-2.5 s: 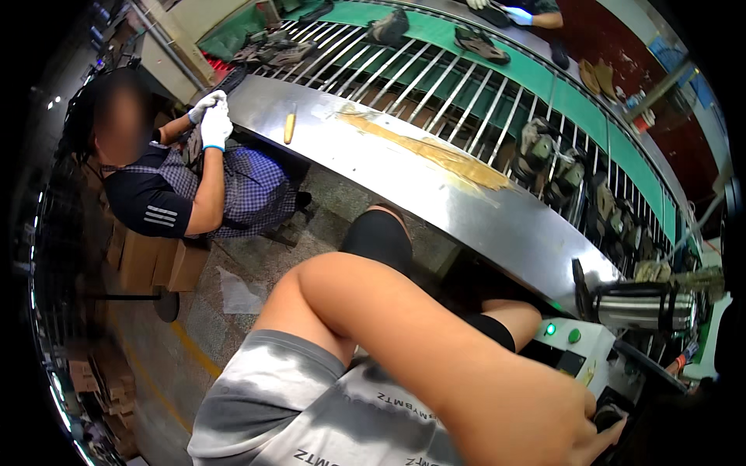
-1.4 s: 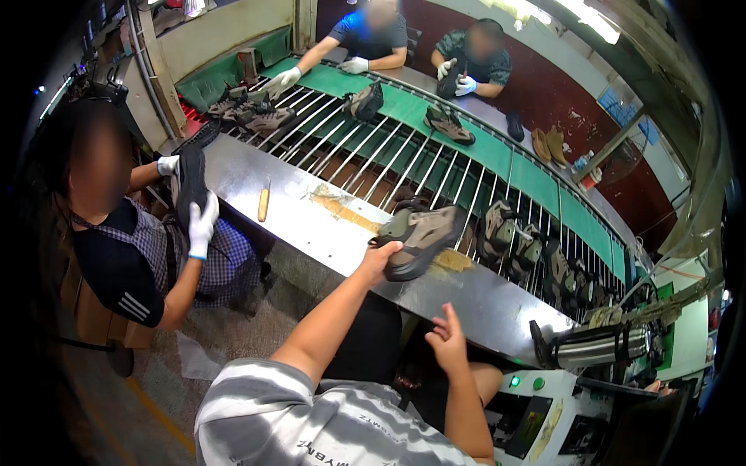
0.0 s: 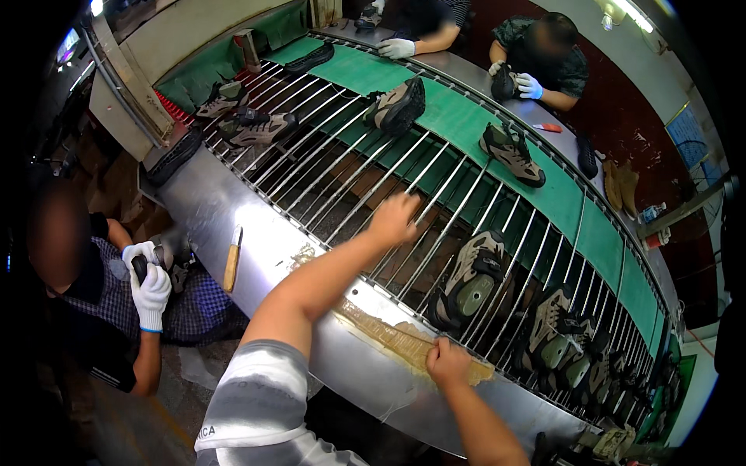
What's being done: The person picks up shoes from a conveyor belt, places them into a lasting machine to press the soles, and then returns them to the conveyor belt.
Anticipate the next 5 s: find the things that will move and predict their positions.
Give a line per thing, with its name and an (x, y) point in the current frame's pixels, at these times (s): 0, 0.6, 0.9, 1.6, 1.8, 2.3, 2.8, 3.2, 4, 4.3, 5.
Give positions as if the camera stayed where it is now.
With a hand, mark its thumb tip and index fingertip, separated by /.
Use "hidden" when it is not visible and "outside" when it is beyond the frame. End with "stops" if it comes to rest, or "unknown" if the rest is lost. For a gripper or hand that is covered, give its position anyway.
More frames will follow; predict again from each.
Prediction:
tan and black hiking shoe on a green last: (396, 106) (402, 100) (401, 103) (390, 244) (405, 331) outside outside hidden outside outside hidden
left hand: (412, 224)/(416, 200) (403, 126)/(409, 114) (404, 123)/(405, 111) (320, 242)/(353, 233) (325, 331)/(369, 313) (419, 458)/outside (421, 454)/(423, 456) (414, 384)/(418, 376) (463, 422)/(465, 412) outside (409, 430)/(408, 425)
right hand: (436, 346)/(438, 344) (431, 349)/(433, 348) (428, 349)/(431, 350) (427, 335)/(433, 334) (428, 339)/(435, 330) outside/(467, 438) outside unknown

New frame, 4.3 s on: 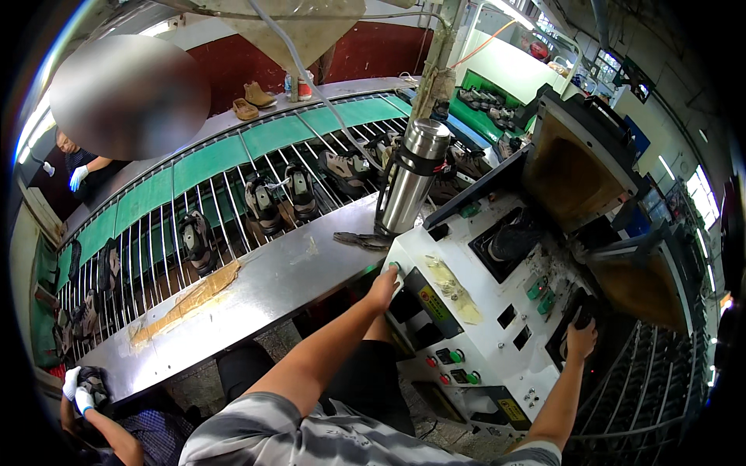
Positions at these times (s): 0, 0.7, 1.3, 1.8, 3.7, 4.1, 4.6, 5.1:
tan and black hiking shoe on a green last: (579, 324) (606, 337) (494, 281) (168, 312) (184, 246) stops
tan and black hiking shoe on a green last: (108, 266) (108, 266) (108, 266) (108, 266) (127, 278) (237, 324) (365, 345) (367, 377)
left hand: (389, 268)/(392, 270) (305, 347)/(306, 347) (312, 351)/(316, 318) (184, 324)/(173, 319) (120, 303)/(112, 291) (208, 357)/(245, 349) (346, 387)/(353, 356) (338, 380)/(330, 373)
right hand: (573, 327)/(594, 319) (589, 332)/(594, 344) (474, 315)/(482, 300) (227, 329)/(226, 318) (215, 304)/(221, 300) (256, 324)/(230, 324) (396, 356)/(367, 328) (398, 380)/(368, 352)

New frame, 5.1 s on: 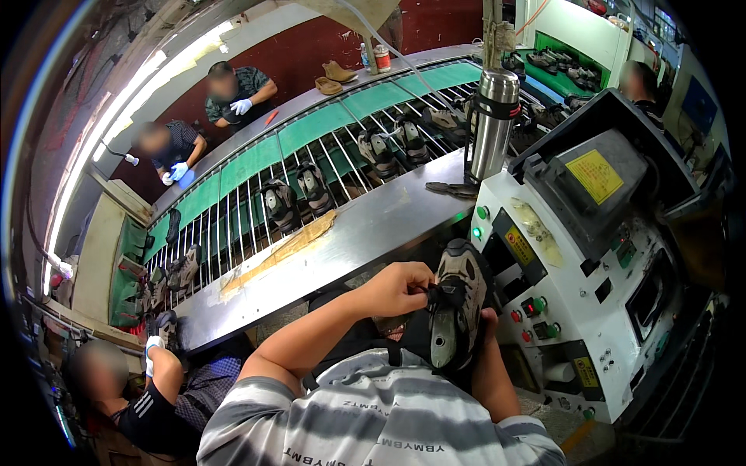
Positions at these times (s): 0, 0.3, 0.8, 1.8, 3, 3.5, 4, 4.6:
tan and black hiking shoe on a green last: hidden hidden hidden (590, 188) (596, 187) (622, 202) (398, 218) (290, 256)
tan and black hiking shoe on a green last: (456, 306) (455, 319) (497, 333) (664, 287) hidden hidden hidden hidden
left hand: (428, 299)/(421, 293) (431, 311)/(424, 304) (477, 303)/(473, 307) (467, 331)/(463, 339) (306, 278)/(308, 280) (336, 271)/(337, 271) (327, 248)/(342, 231) (286, 284)/(272, 272)
right hand: (485, 313)/(458, 285) (482, 325)/(451, 305) (512, 351)/(508, 323) (661, 286)/(671, 292) (584, 169)/(607, 164) (602, 213)/(626, 225) (411, 260)/(406, 240) (481, 309)/(486, 301)

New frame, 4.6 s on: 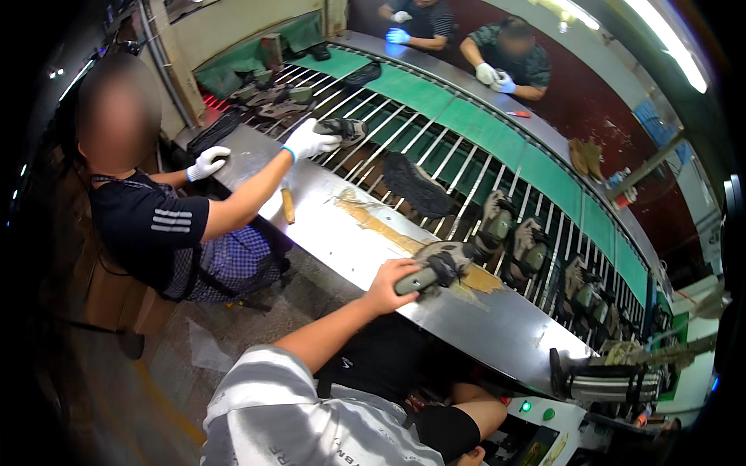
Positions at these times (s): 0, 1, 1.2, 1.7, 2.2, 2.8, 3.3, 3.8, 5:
tan and black hiking shoe on a green last: (437, 267) (437, 263) (437, 264) (435, 262) (423, 261) (436, 263) (440, 264) (456, 266) (480, 216)
tan and black hiking shoe on a green last: (416, 185) (416, 185) (416, 185) (416, 185) (416, 185) (416, 185) (416, 185) (416, 185) (370, 292)
left hand: (412, 292)/(414, 267) (413, 295)/(410, 264) (411, 294)/(409, 263) (409, 288)/(408, 259) (401, 288)/(400, 259) (410, 286)/(407, 260) (420, 298)/(414, 257) (433, 237)/(416, 215) (327, 296)/(367, 287)
right hand: (466, 449)/(473, 446) (493, 430)/(490, 432) (478, 433)/(475, 435) (478, 431)/(476, 432) (493, 413)/(494, 412) (505, 381)/(507, 388) (497, 403)/(497, 408) (421, 297)/(460, 289) (450, 243)/(473, 234)

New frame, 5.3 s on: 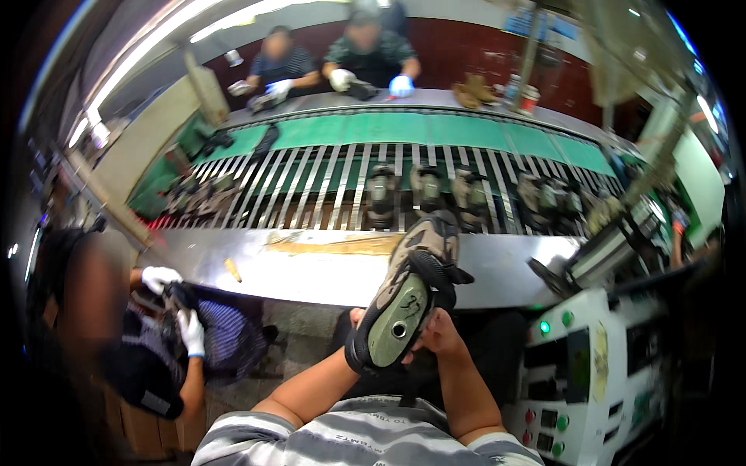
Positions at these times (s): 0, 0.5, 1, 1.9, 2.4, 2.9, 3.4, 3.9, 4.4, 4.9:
tan and black hiking shoe on a green last: hidden (649, 435) (646, 440) (643, 446) (638, 453) (617, 414) (553, 326) (337, 262) (365, 222) (378, 193)
tan and black hiking shoe on a green last: (408, 291) (639, 365) (656, 343) (656, 337) (656, 337) hidden hidden hidden hidden hidden
left hand: (359, 308)/(420, 309) (471, 312)/(474, 313) (429, 286)/(428, 289) (567, 314)/(566, 317) (540, 342)/(544, 345) (507, 358)/(510, 363) (496, 333)/(517, 320) (333, 272)/(319, 254) (363, 226)/(350, 208) (379, 199)/(365, 181)
right hand: (439, 319)/(411, 295) (645, 383)/(645, 363) (668, 329)/(672, 340) (646, 437)/(660, 442) (655, 438)/(656, 444) (621, 403)/(640, 402) (545, 366)/(551, 334) (506, 314)/(529, 296) (507, 314)/(526, 312) (509, 315)/(518, 320)

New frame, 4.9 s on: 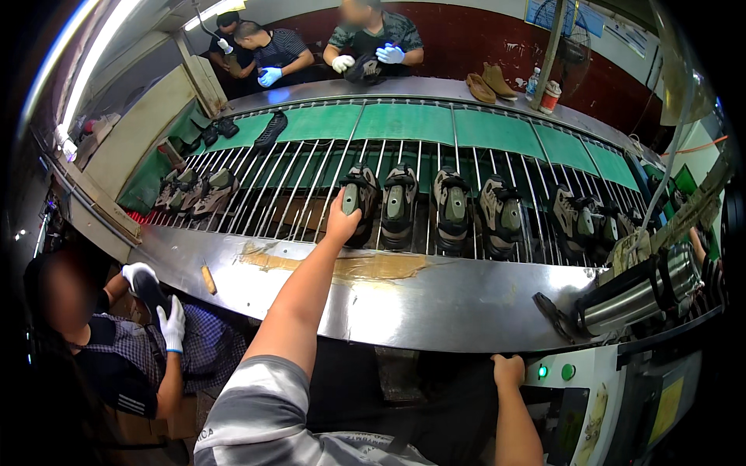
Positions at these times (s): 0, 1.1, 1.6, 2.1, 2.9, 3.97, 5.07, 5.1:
tan and black hiking shoe on a green last: hidden hidden hidden hidden hidden (384, 142) (406, 136) (403, 136)
left hand: (357, 209)/(344, 187) (342, 268)/(338, 272) (341, 266)/(337, 268) (340, 266)/(334, 269) (335, 265)/(330, 269) (364, 251)/(358, 251) (401, 143)/(400, 147) (400, 145)/(398, 148)
right hand: (497, 358)/(507, 362) (492, 353)/(507, 356) (494, 357)/(502, 356) (477, 356)/(481, 357) (471, 356)/(476, 357) (471, 290)/(474, 292) (467, 276)/(471, 281) (467, 275)/(470, 281)

